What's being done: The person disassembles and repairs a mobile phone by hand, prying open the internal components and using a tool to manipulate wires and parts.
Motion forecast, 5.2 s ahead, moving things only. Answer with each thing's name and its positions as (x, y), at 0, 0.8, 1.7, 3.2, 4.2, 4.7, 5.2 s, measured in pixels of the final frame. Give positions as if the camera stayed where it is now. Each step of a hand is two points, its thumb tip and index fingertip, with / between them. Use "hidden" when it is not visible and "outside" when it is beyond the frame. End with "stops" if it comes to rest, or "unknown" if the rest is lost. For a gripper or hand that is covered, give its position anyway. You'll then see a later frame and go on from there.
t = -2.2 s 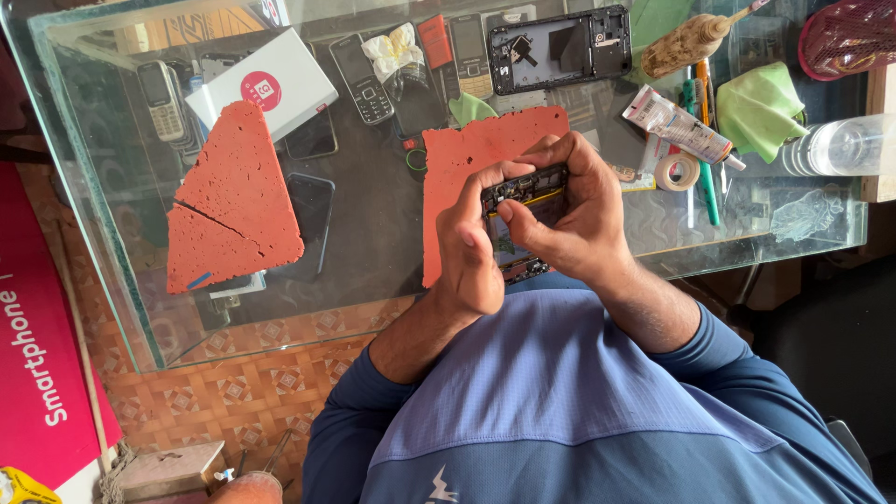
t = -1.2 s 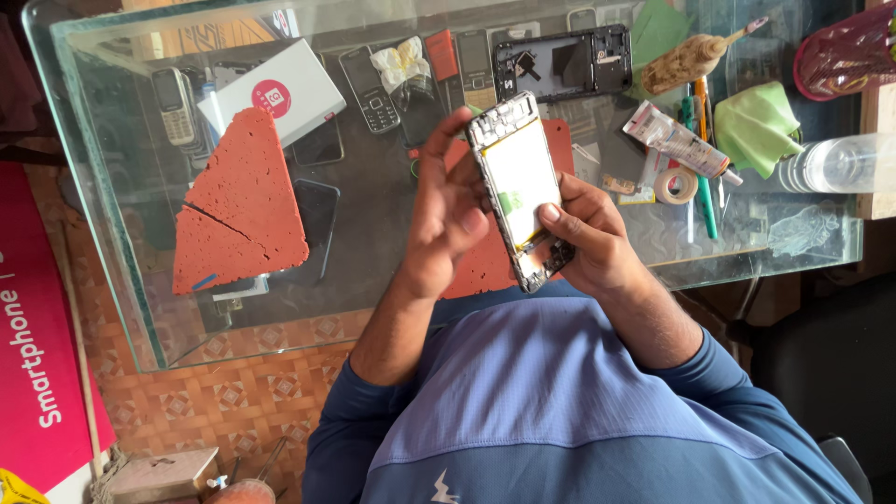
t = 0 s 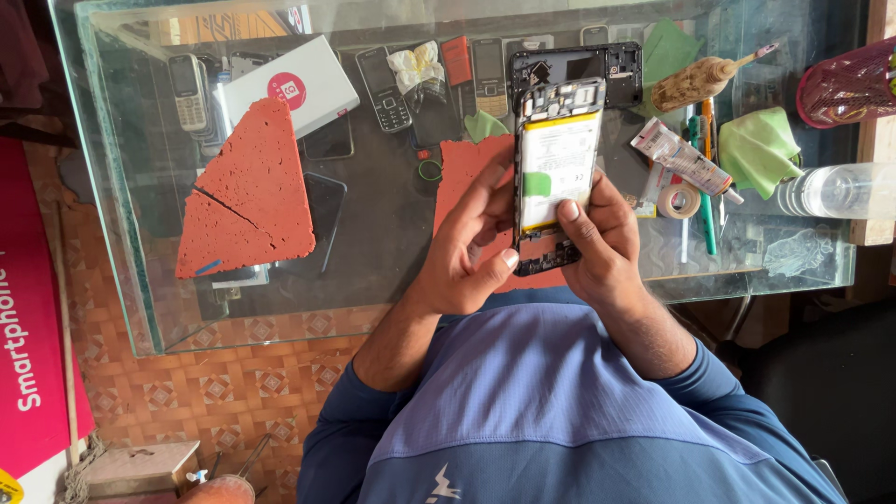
opened smartphone with exposed battery: (556, 176) (549, 184) (541, 185) (529, 189) (544, 169) stops
left hand: (511, 252)/(504, 149) (509, 216)/(523, 177) (492, 197)/(484, 150) (481, 164)/(468, 164) (502, 203)/(499, 185) (500, 190)/(487, 148) (504, 185)/(496, 141)
right hand: (569, 206)/(555, 179) (562, 214)/(549, 190) (555, 213)/(546, 189) (542, 218)/(546, 196) (558, 198)/(550, 179) stops

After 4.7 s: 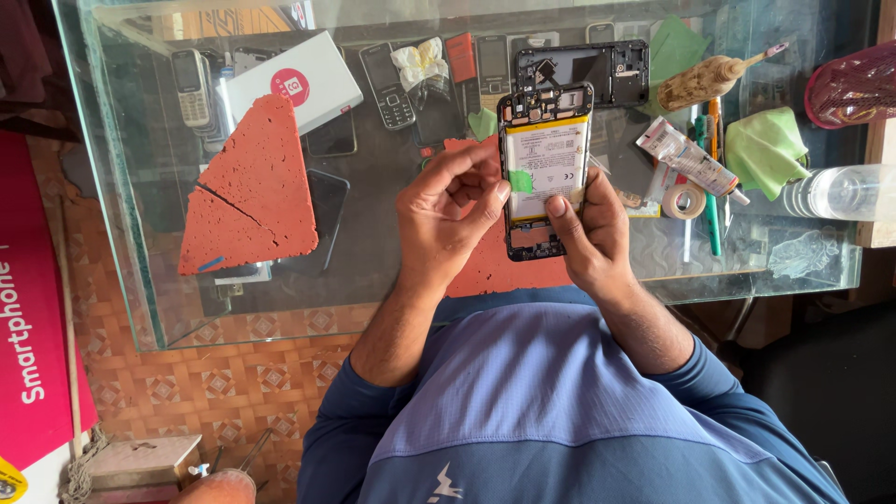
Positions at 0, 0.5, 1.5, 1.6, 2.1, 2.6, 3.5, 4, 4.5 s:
opened smartphone with exposed battery: (545, 171) (545, 171) (534, 177) (537, 177) (544, 173) (538, 176) (499, 209) stops
left hand: (503, 190)/(491, 147) (507, 185)/(500, 141) (490, 145)/(483, 142) (482, 150)/(480, 137) (501, 205)/(501, 184) (507, 208)/(505, 185) (490, 195)/(486, 156) (496, 234)/(476, 141) (489, 221)/(488, 159)
right hand: (557, 201)/(554, 183) (556, 199)/(553, 181) (548, 203)/(542, 187) (553, 202)/(540, 179) (560, 198)/(546, 175) (556, 202)/(542, 179) (506, 250)/(496, 193) (509, 243)/(503, 210) (511, 244)/(502, 211)

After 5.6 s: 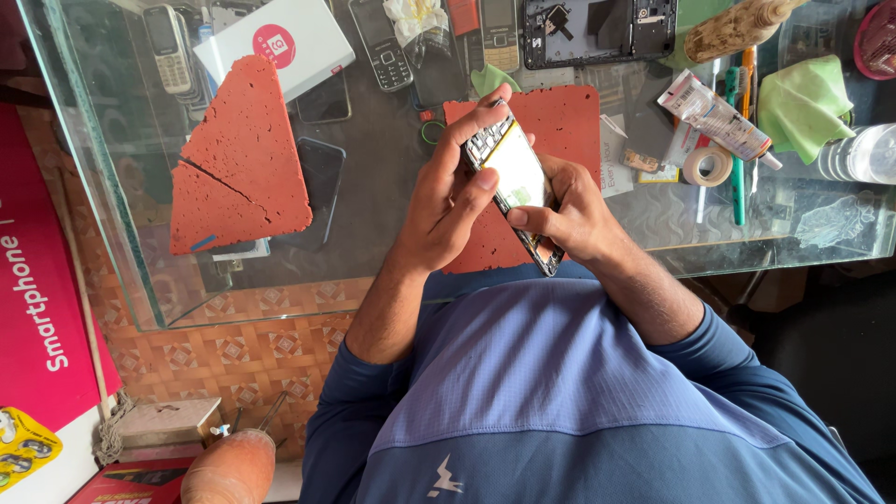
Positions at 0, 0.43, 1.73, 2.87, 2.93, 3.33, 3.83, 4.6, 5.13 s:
opened smartphone with exposed battery: (514, 186) (522, 178) (541, 153) (541, 153) (540, 153) (540, 158) (535, 165) (538, 150) (536, 154)
left hand: (493, 176)/(491, 112) (496, 199)/(476, 108) (497, 159)/(487, 155) (492, 145)/(483, 142) (487, 143)/(479, 141) (486, 144)/(485, 125) (499, 186)/(477, 107) (485, 156)/(484, 146) (493, 149)/(483, 149)
right hand: (514, 213)/(513, 191) (514, 210)/(514, 174) (516, 185)/(575, 167) (517, 182)/(577, 164) (516, 181)/(576, 165) (521, 190)/(538, 161) (517, 200)/(530, 161) (513, 188)/(573, 169) (511, 179)/(576, 162)

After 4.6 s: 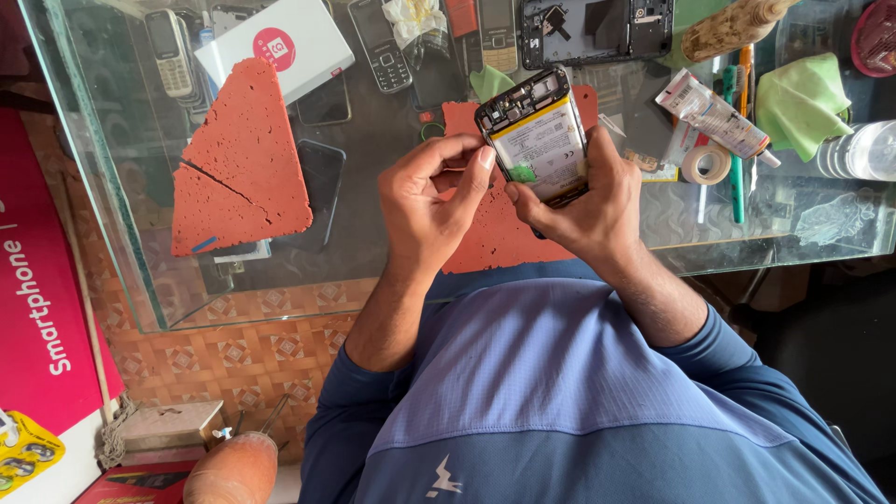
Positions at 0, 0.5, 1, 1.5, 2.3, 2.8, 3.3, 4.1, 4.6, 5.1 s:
opened smartphone with exposed battery: (539, 148) (537, 153) (535, 153) (543, 144) (535, 151) (539, 162) (531, 173) (531, 171) (533, 170) (539, 190)
left hand: (486, 155)/(485, 145) (494, 147)/(484, 148) (487, 140)/(479, 143) (484, 138)/(484, 134) (488, 140)/(473, 139) (509, 193)/(468, 88) (489, 161)/(483, 102) (475, 157)/(483, 112) (482, 158)/(485, 108) (504, 169)/(513, 123)
right hand: (515, 187)/(574, 168) (512, 178)/(577, 161) (511, 174)/(579, 165) (515, 172)/(583, 156) (510, 181)/(574, 155) (522, 190)/(532, 169) (509, 210)/(527, 166) (504, 205)/(562, 189) (504, 207)/(565, 193) (562, 169)/(578, 125)

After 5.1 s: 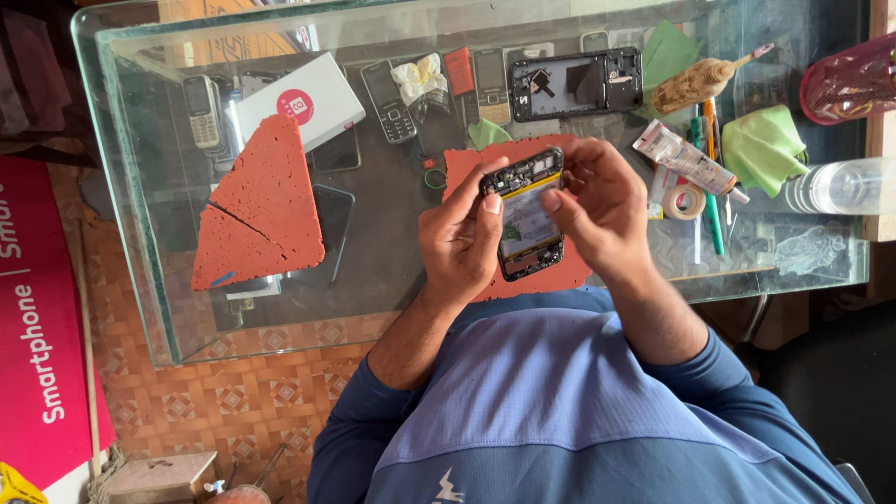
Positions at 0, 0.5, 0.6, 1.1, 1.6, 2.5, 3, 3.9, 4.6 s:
left hand: (494, 196)/(501, 156) (508, 204)/(516, 164) (508, 204)/(516, 164) (499, 197)/(508, 160) (505, 204)/(514, 163) (509, 204)/(517, 162) (496, 193)/(498, 152) (507, 204)/(503, 162) (514, 203)/(509, 165)
right hand: (546, 196)/(558, 157) (539, 200)/(551, 176) (542, 199)/(551, 175) (571, 198)/(558, 181) (555, 195)/(555, 181) (568, 192)/(566, 159) (530, 191)/(540, 175) (527, 199)/(535, 184) (523, 200)/(531, 193)

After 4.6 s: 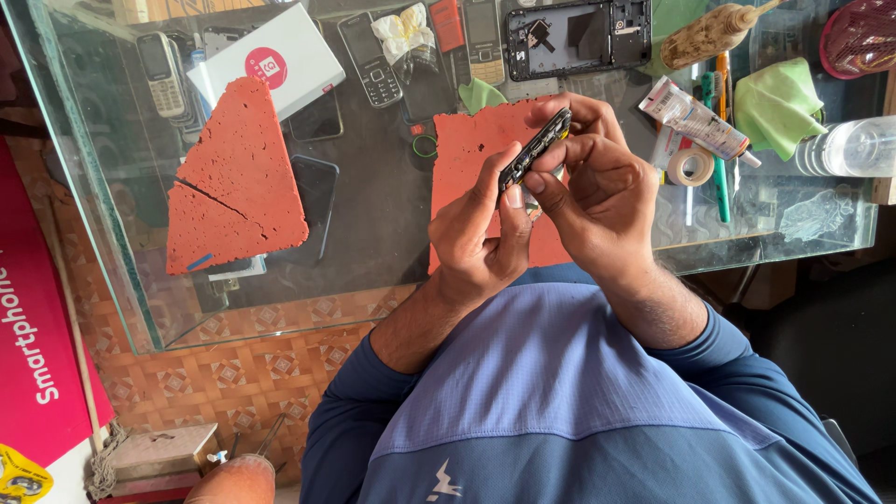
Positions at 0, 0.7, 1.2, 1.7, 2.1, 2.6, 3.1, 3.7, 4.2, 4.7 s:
opened smartphone with exposed battery: (533, 179) (546, 199) (551, 195) (552, 196) (549, 201) (553, 194) (554, 203) (557, 201) stops
left hand: (514, 184)/(509, 142) (516, 193)/(522, 146) (527, 194)/(532, 149) (530, 199)/(533, 152) (517, 191)/(522, 146) (529, 202)/(532, 152) (525, 194)/(529, 148) (530, 189)/(535, 140) (528, 193)/(531, 146) (531, 198)/(541, 150)
right hand: (525, 181)/(533, 172) (558, 166)/(573, 142) (565, 170)/(575, 140) (564, 177)/(579, 153) (560, 181)/(567, 138) (560, 177)/(568, 153) (576, 179)/(569, 147) (590, 177)/(565, 136) (551, 190)/(560, 156) (563, 192)/(563, 161)

